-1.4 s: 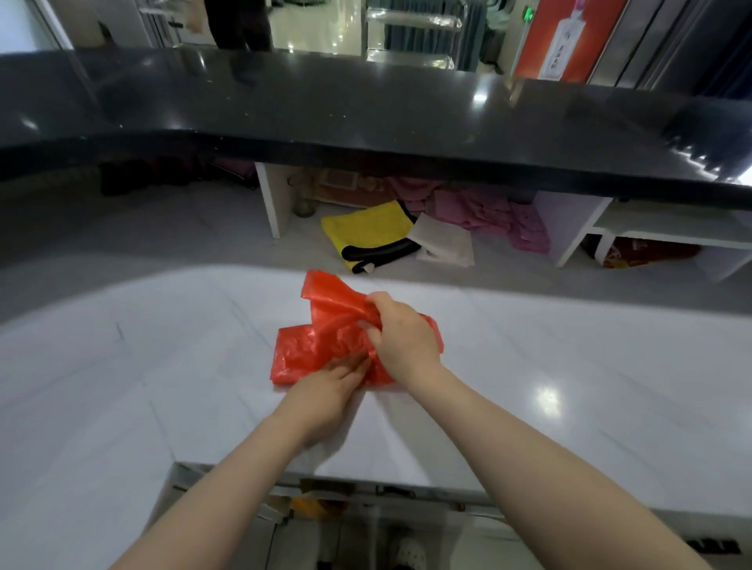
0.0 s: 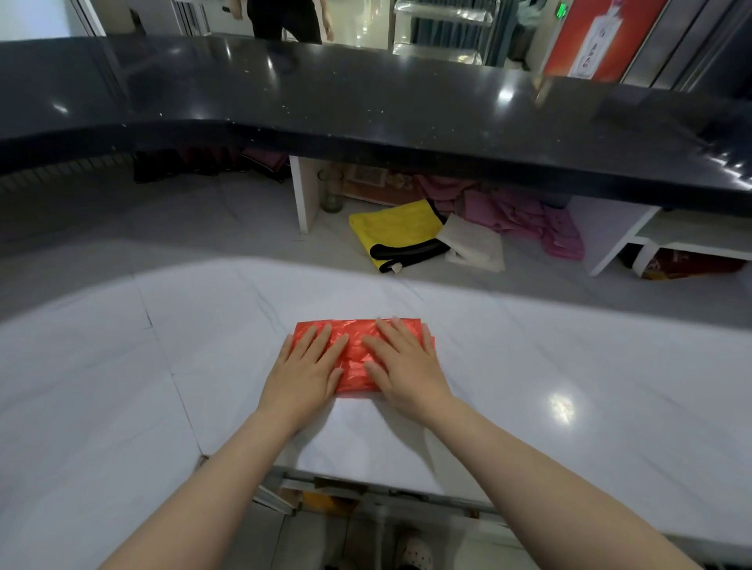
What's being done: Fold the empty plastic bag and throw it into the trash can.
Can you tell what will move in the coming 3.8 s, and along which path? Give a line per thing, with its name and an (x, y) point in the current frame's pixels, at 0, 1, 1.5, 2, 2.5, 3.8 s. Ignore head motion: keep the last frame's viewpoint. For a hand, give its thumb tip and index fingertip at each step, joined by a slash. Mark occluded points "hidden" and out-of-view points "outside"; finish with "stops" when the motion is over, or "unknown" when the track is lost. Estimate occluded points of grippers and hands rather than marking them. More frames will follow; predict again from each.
red plastic bag: (357, 355) (382, 379) (585, 416) outside outside outside
left hand: (340, 362)/(341, 330) (356, 384)/(362, 345) (531, 375)/(500, 329) outside outside outside
right hand: (368, 357)/(363, 332) (405, 367)/(447, 348) (644, 424)/(660, 403) outside outside outside

